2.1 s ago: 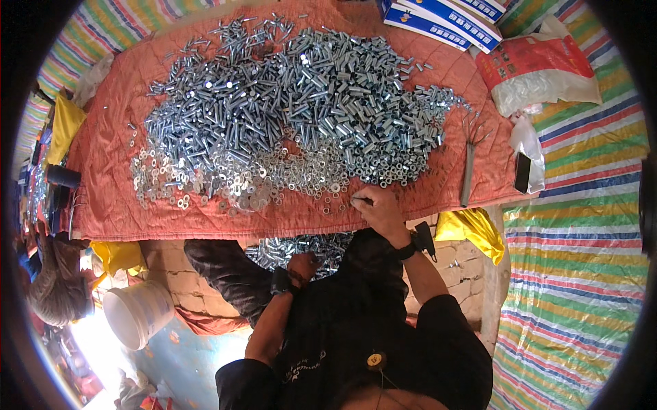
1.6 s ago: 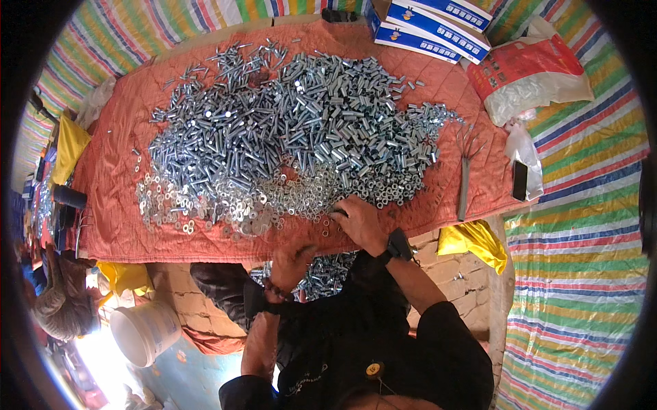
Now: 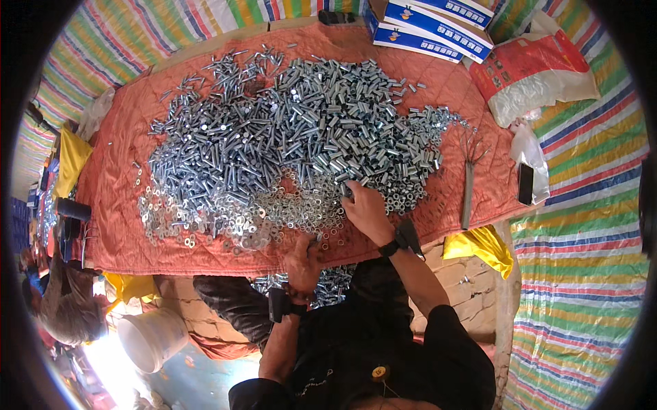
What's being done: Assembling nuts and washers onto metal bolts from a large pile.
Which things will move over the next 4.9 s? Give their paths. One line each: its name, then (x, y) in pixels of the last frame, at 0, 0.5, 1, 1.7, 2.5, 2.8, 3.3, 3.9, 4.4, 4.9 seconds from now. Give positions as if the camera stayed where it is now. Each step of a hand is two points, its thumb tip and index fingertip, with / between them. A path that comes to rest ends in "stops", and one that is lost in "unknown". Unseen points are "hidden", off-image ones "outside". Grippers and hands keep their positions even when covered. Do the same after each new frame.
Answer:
steel bolt: (312, 243) (313, 235) (321, 232) (318, 239) (300, 255) (291, 249) (301, 250) (316, 250) (316, 250) (310, 244)
steel sleeve: hidden (345, 191) (332, 213) (325, 229) (300, 256) (291, 251) (300, 252) hidden hidden hidden
small steel washers: hidden hidden hidden hidden hidden (346, 208) (341, 235) (324, 246) (317, 248) (312, 241)
left hand: (314, 242)/(313, 236) (316, 235)/(315, 229) (319, 238)/(320, 231) (314, 245)/(315, 239) (310, 251)/(314, 242) (301, 245)/(300, 235) (309, 248)/(305, 237) (317, 251)/(314, 235) stops
right hand: (347, 197)/(350, 183) (344, 196)/(350, 187) (337, 215)/(337, 214) (328, 231)/(330, 228) (346, 212)/(348, 206) (347, 213)/(349, 209) (343, 236)/(344, 231) (325, 247)/(326, 242) (329, 240)/(330, 237) (351, 213)/(352, 201)

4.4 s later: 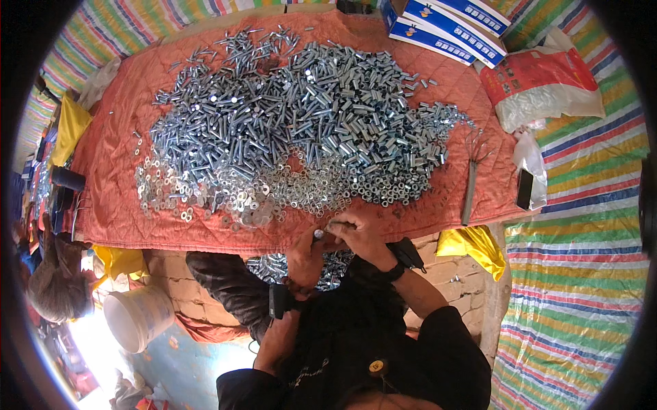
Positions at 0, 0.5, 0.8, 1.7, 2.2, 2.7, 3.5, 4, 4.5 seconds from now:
steel hex nut: hidden (355, 192) (321, 222) (318, 224) (316, 222) (315, 224) hidden hidden hidden
left hand: (320, 239)/(320, 224) (319, 232)/(315, 223) (321, 231)/(319, 221) (317, 230)/(318, 222) (320, 228)/(320, 221) (317, 230)/(318, 222) (307, 278)/(303, 277) (290, 285)/(293, 282) (282, 252)/(274, 245)
right hand: (332, 226)/(333, 224) (354, 201)/(357, 190) (330, 224)/(332, 217) (315, 239)/(324, 228) (316, 249)/(319, 235) (319, 243)/(320, 228) (351, 212)/(356, 212) (340, 210)/(346, 209) (345, 213)/(351, 211)

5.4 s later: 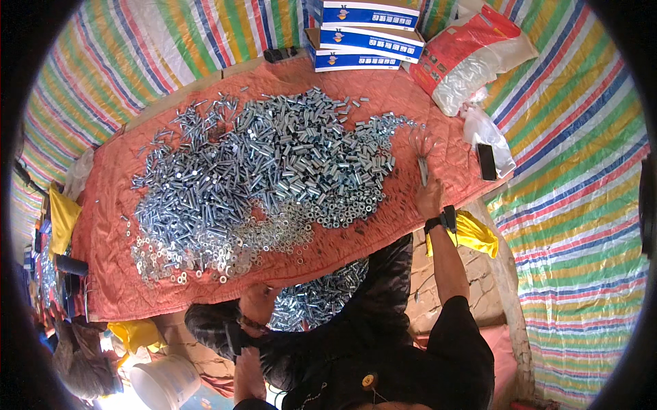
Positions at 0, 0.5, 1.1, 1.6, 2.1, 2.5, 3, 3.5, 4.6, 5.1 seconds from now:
metal hand rake: (423, 168) (390, 283) (329, 318) hidden hidden hidden hidden hidden hidden hidden
left hand: (281, 288)/(273, 286) (382, 303)/(386, 297) (324, 325)/(340, 336) (332, 282)/(324, 284) (331, 311)/(321, 306) (338, 331)/(330, 321) (323, 306)/(316, 292) (326, 333)/(322, 324) (343, 323)/(336, 312) (353, 325)/(350, 323)
right hand: (421, 184)/(430, 173) (386, 286)/(389, 278) (329, 317)/(329, 319) (324, 270)/(328, 262) (333, 305)/(335, 297) (317, 316)/(316, 305) (326, 292)/(331, 292) (326, 327)/(326, 325) (332, 306)/(331, 299) (335, 315)/(337, 318)

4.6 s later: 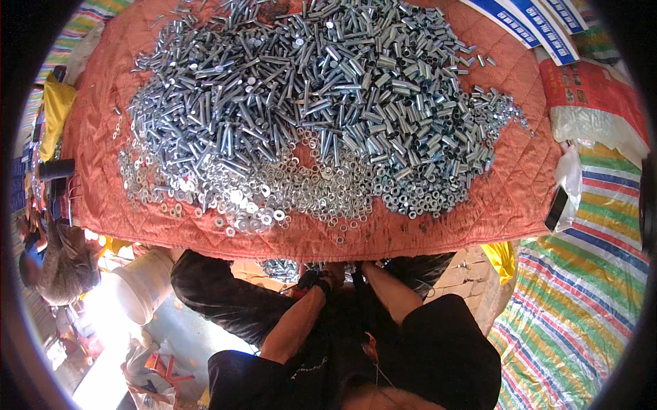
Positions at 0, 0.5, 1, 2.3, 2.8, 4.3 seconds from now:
metal hand rake: hidden hidden hidden (352, 250) (372, 297) (487, 189)
left hand: (346, 271)/(344, 257) (356, 283)/(353, 276) (330, 251)/(329, 238) (275, 230)/(268, 221) (292, 203)/(277, 181) (298, 222)/(277, 210)
right hand: (343, 250)/(346, 243) (343, 262)/(343, 265) (339, 246)/(342, 230) (346, 236)/(344, 237) (376, 303)/(365, 281) (461, 206)/(479, 200)

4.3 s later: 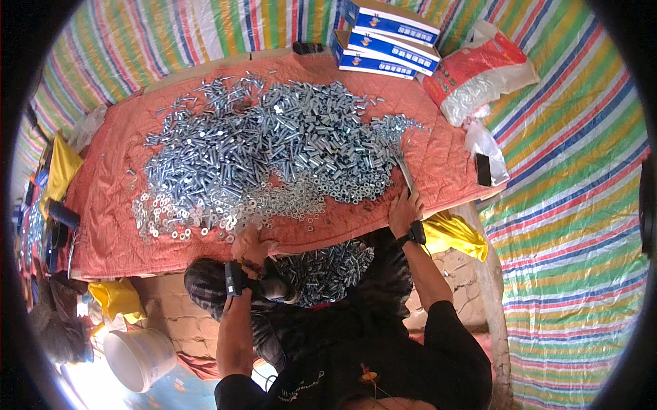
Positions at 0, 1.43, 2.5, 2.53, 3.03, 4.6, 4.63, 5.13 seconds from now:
metal hand rake: (404, 171) (417, 164) (411, 169) stops
left hand: (273, 244)/(255, 235) (266, 235)/(256, 232) (302, 105)/(296, 96) (302, 107)/(296, 99) (304, 124)/(297, 120) (276, 158)/(278, 150) (274, 157)/(276, 149) (254, 196)/(260, 194)
right hand: (396, 197)/(407, 186) (408, 186)/(414, 174) (378, 223)/(385, 206) (378, 222)/(384, 205) (375, 213)/(381, 197) (374, 210)/(381, 194) (374, 209)/(381, 193) (377, 194)/(382, 183)

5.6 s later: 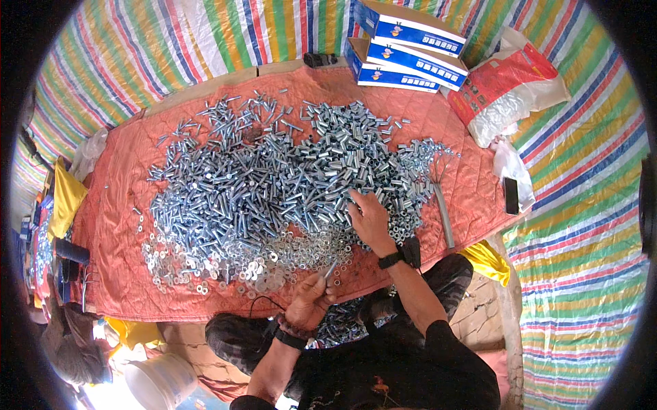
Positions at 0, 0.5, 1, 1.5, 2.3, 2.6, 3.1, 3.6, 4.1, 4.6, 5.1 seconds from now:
steel bolt: (330, 271) (326, 269) (339, 274) (335, 294) (282, 300) (290, 296) (305, 291) (309, 290) (322, 290) (331, 287) (330, 283)
steel sleeve: hidden (343, 230) (349, 259) (336, 295) (282, 302) (291, 298) (305, 293) (309, 293) hidden hidden hidden
small steel washers: hidden hidden hidden hidden (283, 277) (320, 262) (349, 265) (339, 276) (325, 286) (331, 285) (331, 280)
left hand: (319, 279)/(329, 273) (321, 280)/(327, 271) (334, 285)/(340, 275) (332, 297)/(336, 286) (281, 303)/(286, 291) (290, 300)/(293, 290) (304, 295)/(307, 287) (308, 295)/(310, 286) (319, 292)/(318, 284) (331, 293)/(331, 284) (331, 289)/(330, 278)
right hand: (352, 206)/(353, 192) (347, 231)/(344, 229) (352, 264)/(347, 255) (338, 301)/(334, 276) (288, 277)/(287, 268) (321, 263)/(320, 261) (349, 266)/(350, 262) (341, 278)/(341, 271) (328, 284)/(327, 283) (355, 262)/(357, 263) (363, 244)/(364, 239)

